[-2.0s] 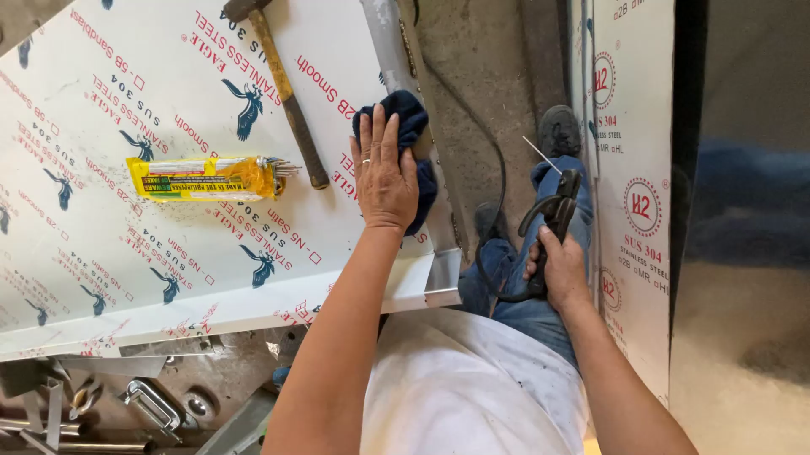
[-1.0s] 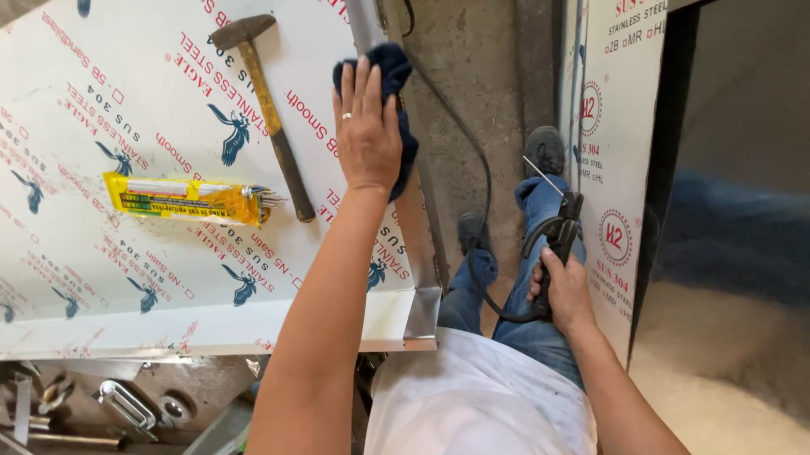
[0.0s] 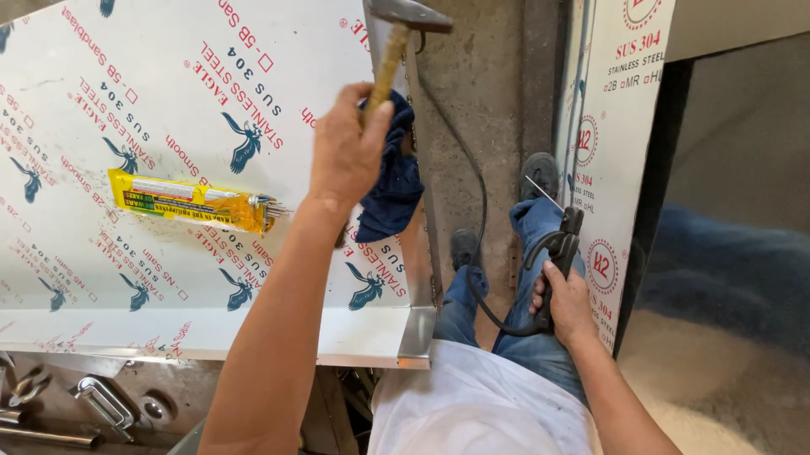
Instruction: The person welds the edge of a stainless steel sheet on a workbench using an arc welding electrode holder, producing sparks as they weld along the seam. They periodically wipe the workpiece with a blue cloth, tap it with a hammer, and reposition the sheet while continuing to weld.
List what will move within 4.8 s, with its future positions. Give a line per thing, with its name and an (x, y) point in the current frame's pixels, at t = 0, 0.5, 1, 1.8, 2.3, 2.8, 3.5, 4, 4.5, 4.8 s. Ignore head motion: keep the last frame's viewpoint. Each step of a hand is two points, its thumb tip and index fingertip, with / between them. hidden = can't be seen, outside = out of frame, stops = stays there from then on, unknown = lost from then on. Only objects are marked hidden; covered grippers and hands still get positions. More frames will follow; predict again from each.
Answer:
dark blue cloth: (395, 177) (395, 177) (395, 177) (383, 49) outside (392, 208) (401, 200) (388, 202) (374, 218) (365, 224)
hammer with yellow handle: (372, 114) (409, 112) (396, 109) (314, 153) stops
black electrode holder with welding rod: (561, 253) (566, 253) (564, 251) (570, 246) (570, 246) (565, 260) (565, 273) (571, 288) (648, 374) (631, 365)
left hand: (383, 103)/(369, 83) (422, 99)/(408, 93) (413, 91)/(402, 89) (424, 101)/(409, 54) (408, 39)/(404, 7) (395, 247)/(400, 226) (402, 194)/(391, 158) (410, 197)/(390, 160) (411, 206)/(394, 168) (409, 212)/(393, 172)
right hand: (547, 263)/(545, 275) (552, 263)/(549, 274) (549, 262)/(546, 274) (554, 260)/(549, 271) (553, 258)/(551, 267) (551, 269)/(548, 277) (549, 281)/(545, 291) (555, 297)/(550, 301) (604, 379)/(604, 378) (595, 381)/(590, 377)

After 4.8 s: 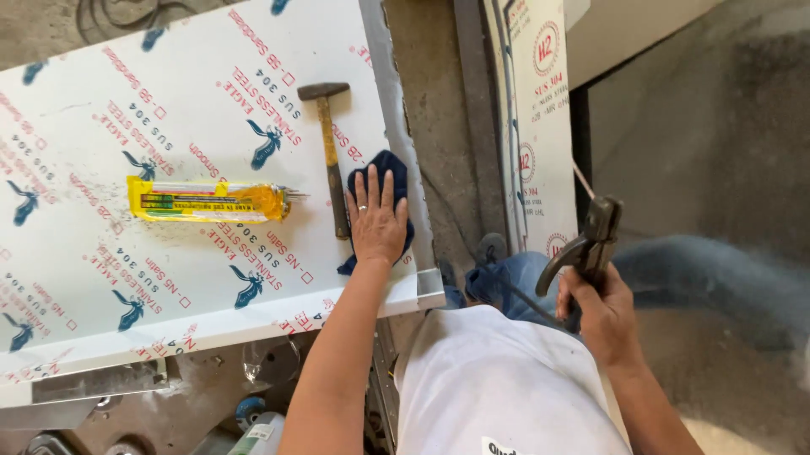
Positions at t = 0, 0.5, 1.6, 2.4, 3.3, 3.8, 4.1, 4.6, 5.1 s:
dark blue cloth: (383, 187) (386, 190) (401, 201) (382, 164) (381, 145) (377, 181) (323, 134) (364, 168) (353, 157)
black electrode holder with welding rod: (591, 253) (560, 249) (558, 258) (580, 257) (556, 239) (559, 250) (561, 251) (553, 251) (547, 252)
left hand: (404, 199)/(389, 169) (409, 204)/(392, 174) (426, 221)/(423, 191) (418, 178)/(409, 170) (430, 154)/(419, 145) (348, 150)/(351, 147) (252, 126)/(266, 158) (350, 162)/(334, 142) (333, 145)/(329, 128)
right hand: (571, 273)/(567, 275) (543, 269)/(539, 270) (551, 278)/(549, 274) (569, 274)/(565, 274) (543, 255)/(542, 257) (548, 274)/(548, 272) (550, 273)/(550, 273) (542, 274)/(542, 273) (537, 274)/(538, 272)

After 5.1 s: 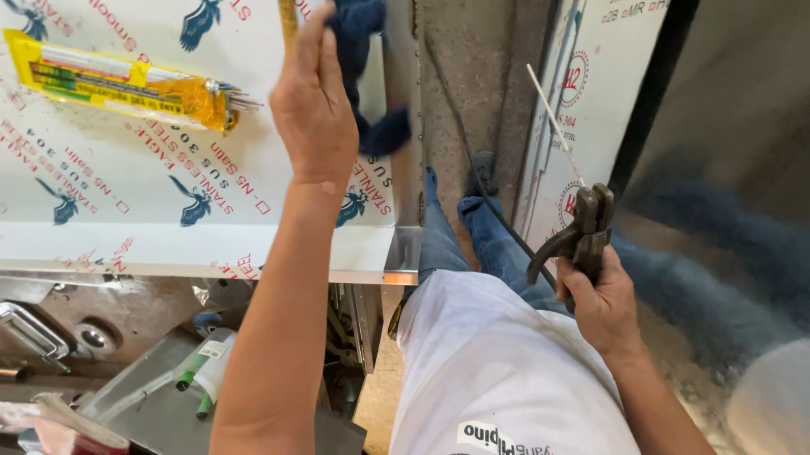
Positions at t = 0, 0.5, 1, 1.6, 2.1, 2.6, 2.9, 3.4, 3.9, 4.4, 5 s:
dark blue cloth: (361, 70) (371, 45) (388, 40) (378, 51) (374, 51) (364, 46) (366, 50) (371, 47) (382, 35) (404, 69) (386, 30)
black electrode holder with welding rod: (587, 241) (581, 244) (579, 248) (571, 251) (585, 254) (611, 313) (614, 312) (578, 232) (572, 236) (544, 231) (548, 216)
left hand: (333, 41)/(330, 9) (317, 56)/(277, 25) (413, 75)/(400, 25) (406, 76)/(401, 30) (411, 78)/(406, 33) (418, 74)/(413, 30) (412, 75)/(405, 28) (407, 85)/(406, 33) (407, 70)/(408, 15) (463, 178)/(457, 167) (419, 92)/(422, 39)
right hand: (566, 266)/(567, 262) (562, 267)/(563, 262) (559, 275)/(561, 268) (553, 277)/(554, 273) (564, 287)/(560, 276) (596, 343)/(580, 323) (592, 346)/(574, 332) (574, 270)/(555, 271) (570, 268)/(549, 256) (544, 261)/(533, 263) (546, 244)/(529, 245)

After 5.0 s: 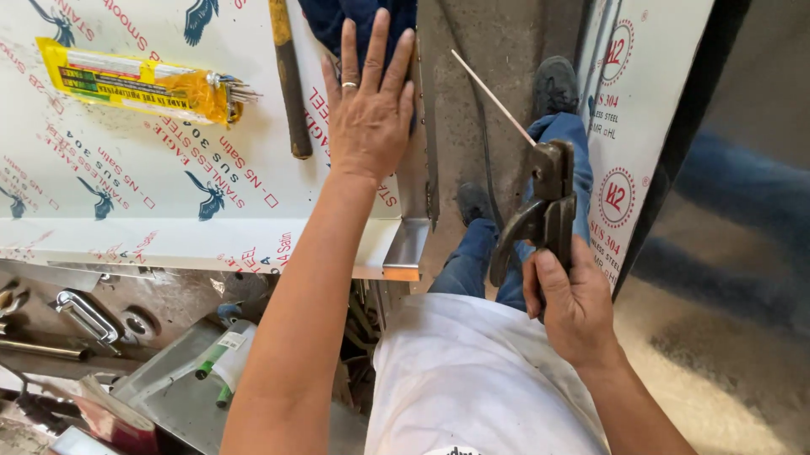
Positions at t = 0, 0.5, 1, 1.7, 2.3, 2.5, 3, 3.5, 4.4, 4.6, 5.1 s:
dark blue cloth: (364, 28) (372, 53) stops
black electrode holder with welding rod: (551, 219) (540, 218) (526, 220) (513, 221) (511, 220) (513, 219) (512, 220) (517, 222) (509, 233) stops
left hand: (412, 88)/(409, 31) (428, 132)/(405, 90) (470, 272)/(470, 264) (459, 266)/(460, 265) (461, 263)/(461, 264) (461, 262)/(462, 264) (464, 264)/(463, 265) (465, 265)/(462, 265) (461, 271)/(464, 267) (466, 274)/(461, 275) (466, 276)/(464, 276)
right hand: (545, 252)/(530, 251) (534, 254)/(526, 259) (522, 253)/(520, 260) (507, 253)/(513, 243) (507, 252)/(512, 241) (508, 252)/(514, 240) (510, 256)/(515, 241) (512, 257)/(517, 251) (507, 266)/(511, 249) stops

